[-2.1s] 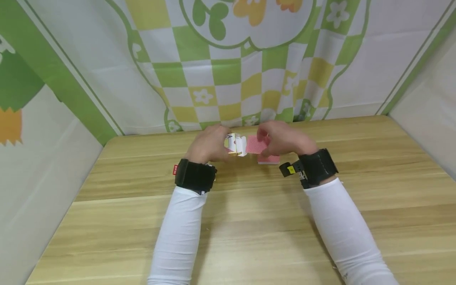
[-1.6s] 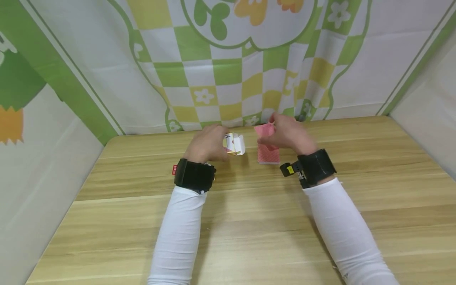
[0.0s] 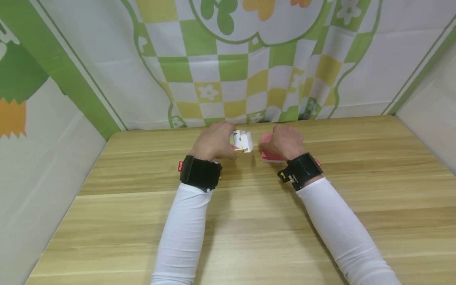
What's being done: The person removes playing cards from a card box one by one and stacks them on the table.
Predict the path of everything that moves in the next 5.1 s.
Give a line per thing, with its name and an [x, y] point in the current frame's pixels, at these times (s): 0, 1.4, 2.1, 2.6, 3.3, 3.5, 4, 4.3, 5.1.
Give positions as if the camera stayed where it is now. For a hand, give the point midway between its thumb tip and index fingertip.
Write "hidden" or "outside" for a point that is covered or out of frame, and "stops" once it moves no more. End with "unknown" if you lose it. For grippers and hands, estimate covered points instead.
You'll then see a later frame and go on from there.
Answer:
red-backed playing card: [269, 144] [267, 147] [266, 148] [272, 153] stops
right hand: [260, 144] [260, 147] [260, 148] [260, 145] [244, 133] [240, 138] [242, 143] [242, 144] [256, 139]

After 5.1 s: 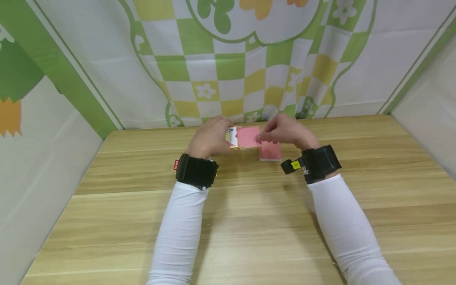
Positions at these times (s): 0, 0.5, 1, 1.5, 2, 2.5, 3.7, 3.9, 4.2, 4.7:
red-backed playing card: [248, 137] [249, 140] [250, 141] [260, 132] [265, 135] [267, 140] [265, 145] stops
right hand: [253, 138] [239, 145] [244, 146] [254, 138] [258, 140] [260, 140] [258, 147] stops

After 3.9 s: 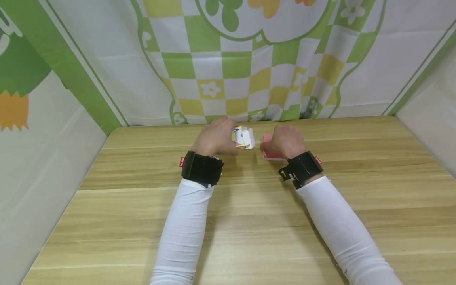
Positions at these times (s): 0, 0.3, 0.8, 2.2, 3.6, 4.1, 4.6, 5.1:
red-backed playing card: [269, 145] [269, 145] [269, 145] [269, 147] [277, 153] stops
right hand: [262, 147] [262, 147] [262, 146] [261, 147] [243, 143] [243, 145] [247, 144] [255, 143]

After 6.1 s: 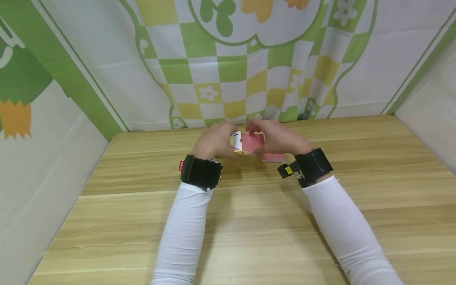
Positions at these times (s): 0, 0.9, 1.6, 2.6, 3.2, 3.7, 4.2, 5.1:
red-backed playing card: [252, 142] [259, 141] [266, 129] [268, 141] [267, 144] [267, 146] stops
right hand: [243, 143] [254, 146] [258, 137] [261, 142] [260, 146] stops

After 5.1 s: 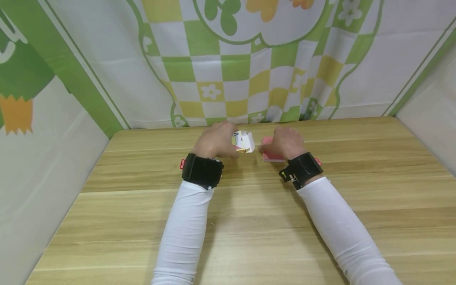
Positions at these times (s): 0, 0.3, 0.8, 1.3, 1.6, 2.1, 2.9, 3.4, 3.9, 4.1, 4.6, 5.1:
red-backed playing card: hidden hidden hidden hidden hidden [252, 141] [255, 142] [255, 142] [255, 142] [256, 142] [263, 137] [268, 132]
right hand: [261, 147] [262, 143] [242, 140] [243, 144] [244, 146] [248, 146] [245, 141] [244, 143] [246, 145] [250, 145] [259, 142] [261, 140]

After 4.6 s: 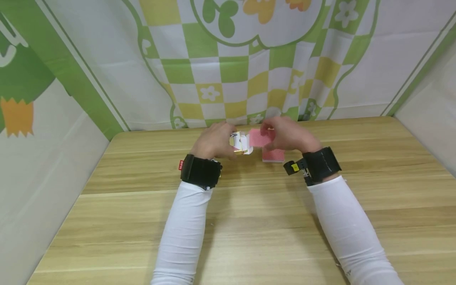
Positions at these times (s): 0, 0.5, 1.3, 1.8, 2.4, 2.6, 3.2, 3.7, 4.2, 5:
red-backed playing card: [261, 138] [267, 132] [270, 140] [269, 144] [268, 146] stops

